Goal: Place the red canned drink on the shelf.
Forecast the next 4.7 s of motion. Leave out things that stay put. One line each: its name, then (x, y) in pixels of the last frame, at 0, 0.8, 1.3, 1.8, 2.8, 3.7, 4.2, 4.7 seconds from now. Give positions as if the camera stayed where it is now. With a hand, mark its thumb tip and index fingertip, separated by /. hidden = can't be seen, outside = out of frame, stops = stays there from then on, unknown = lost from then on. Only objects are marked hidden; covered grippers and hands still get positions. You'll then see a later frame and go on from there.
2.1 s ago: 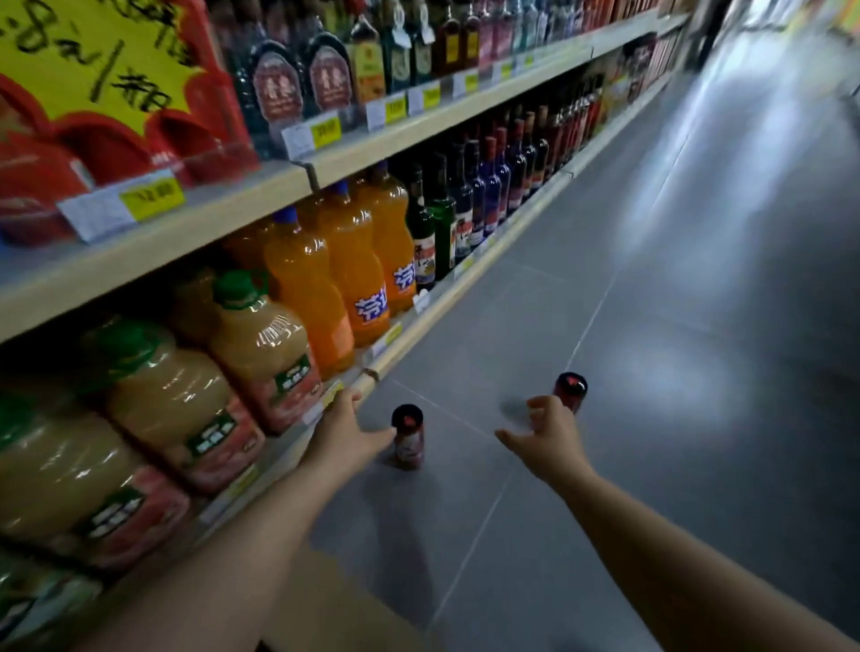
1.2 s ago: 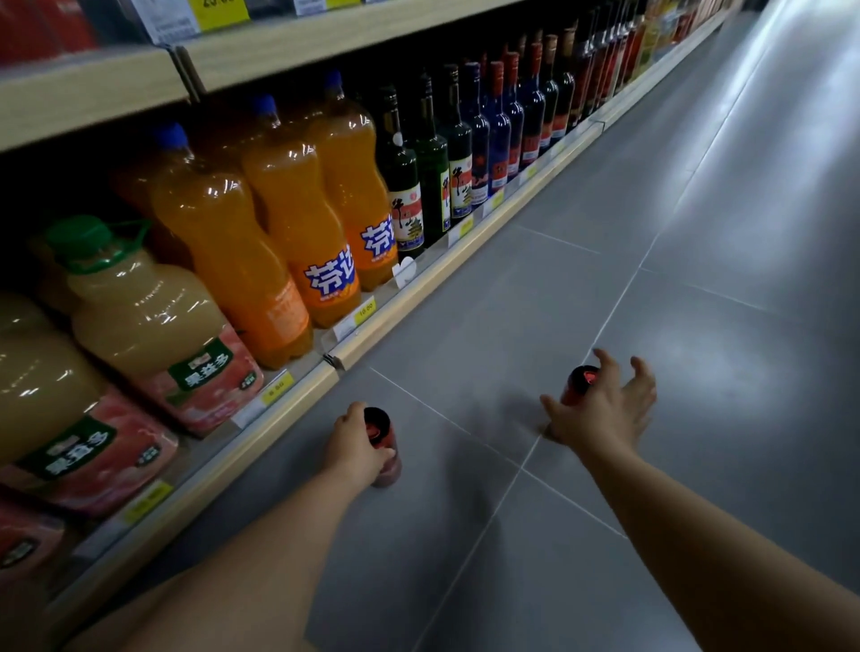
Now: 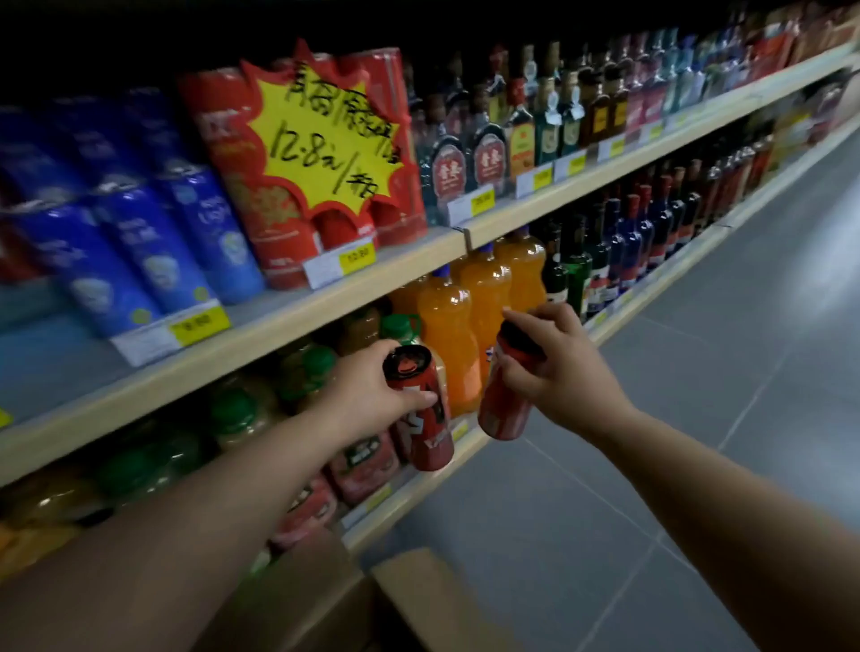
red drink can: (422, 409) outside outside outside outside outside stops
red drink can: (511, 382) outside outside outside outside stops
left hand: (436, 392)/(415, 348) outside outside outside outside outside (385, 548)/(373, 540) outside
right hand: (496, 358)/(503, 306) outside outside outside outside outside (543, 490)/(548, 499) outside

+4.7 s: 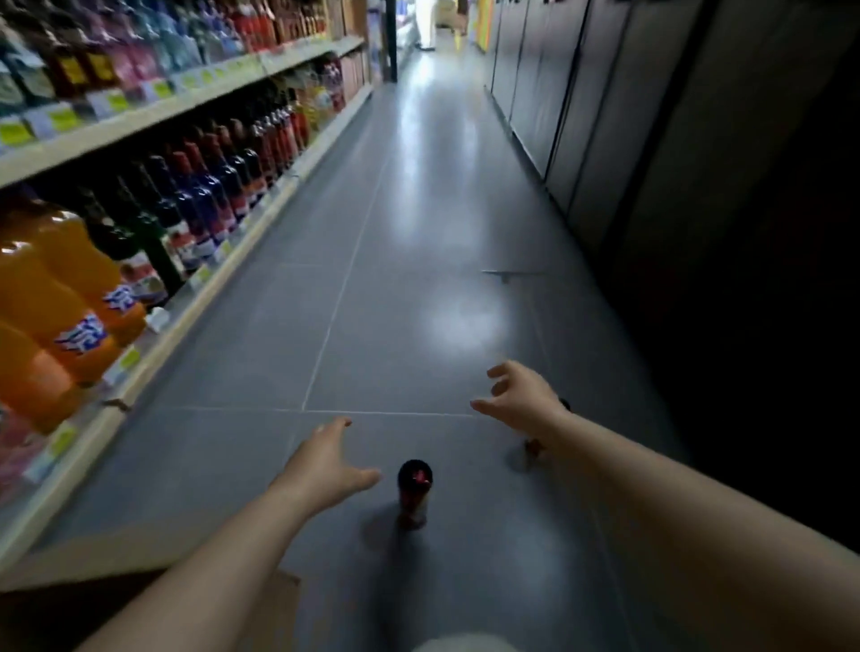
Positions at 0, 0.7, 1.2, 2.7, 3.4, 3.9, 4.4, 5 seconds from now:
red drink can: (414, 493) (424, 489) (376, 431) hidden hidden hidden hidden hidden
red drink can: (540, 441) (550, 422) (496, 400) hidden hidden hidden hidden hidden
left hand: (383, 471)/(348, 418) (437, 488)/(415, 471) (386, 423)/(365, 402) unknown
right hand: (468, 400)/(487, 374) (538, 426)/(569, 384) (484, 393)/(502, 364) unknown

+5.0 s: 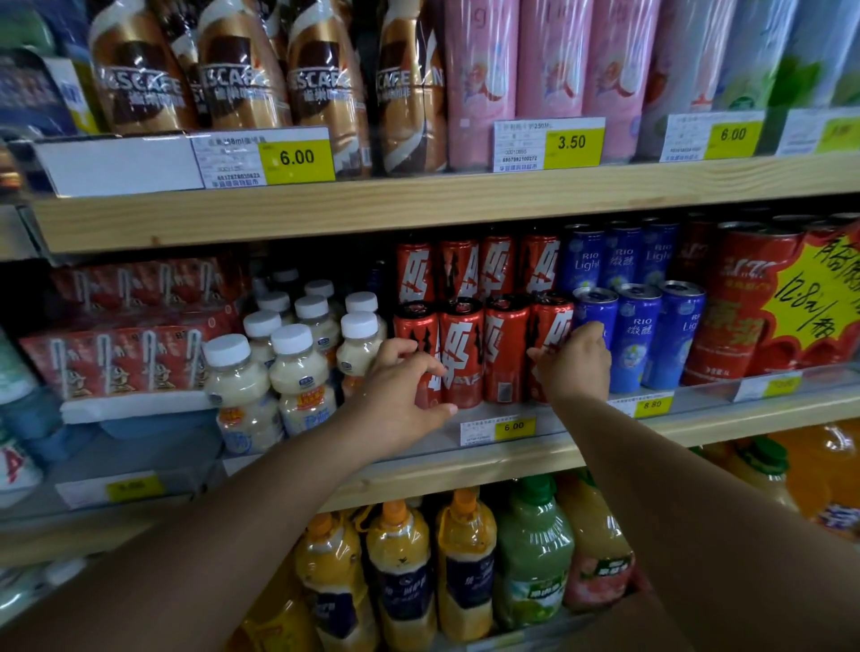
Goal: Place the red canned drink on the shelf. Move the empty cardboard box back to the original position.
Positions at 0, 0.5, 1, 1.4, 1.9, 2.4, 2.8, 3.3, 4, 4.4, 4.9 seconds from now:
red drink can: (550, 344) (543, 363) (543, 363) (543, 363) (543, 363) (543, 363) (543, 363) hidden hidden hidden hidden
empty cardboard box: (632, 629) (632, 629) (632, 629) (632, 629) outside outside outside outside hidden hidden hidden
left hand: (458, 404)/(447, 367) (513, 390)/(510, 382) (531, 461)/(515, 435) outside outside outside outside/(768, 477) unknown
right hand: (527, 351)/(573, 341) (599, 388)/(611, 393) (649, 429)/(659, 431) outside outside outside unknown

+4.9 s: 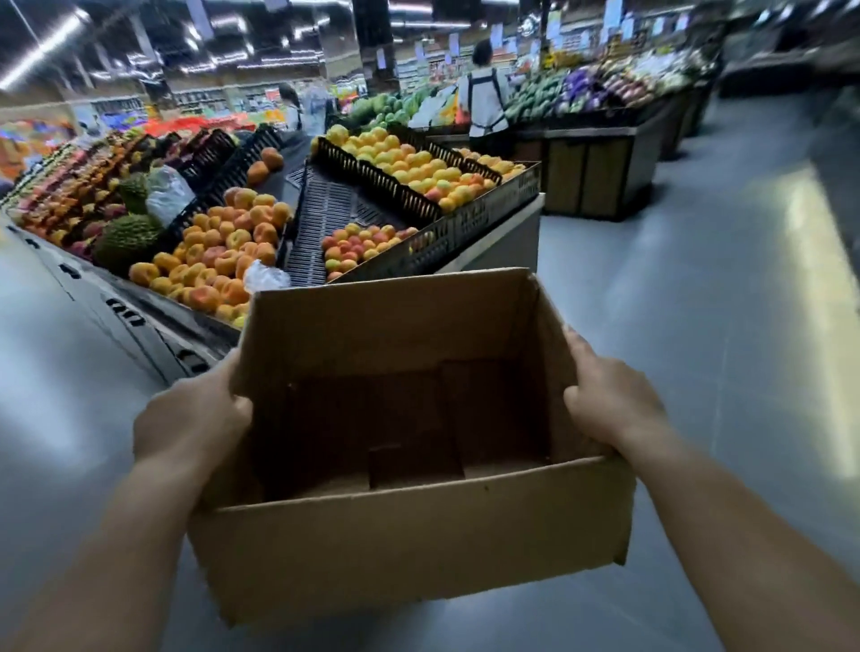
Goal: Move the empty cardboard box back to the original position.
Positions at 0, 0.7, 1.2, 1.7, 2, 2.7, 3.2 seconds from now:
empty cardboard box: (410, 441) (578, 294) (631, 236) (638, 214) (621, 214) (601, 242) (587, 291)
left hand: (238, 388)/(251, 330) (477, 249)/(483, 219) (551, 211)/(556, 187) (571, 218)/(562, 201) (569, 222)/(556, 208) (573, 261)/(558, 252) (564, 315)/(551, 309)
right hand: (581, 379)/(567, 311) (702, 275)/(699, 232) (720, 220)/(719, 192) (683, 199)/(672, 181) (655, 204)/(643, 190) (610, 237)/(596, 227) (595, 285)/(582, 276)

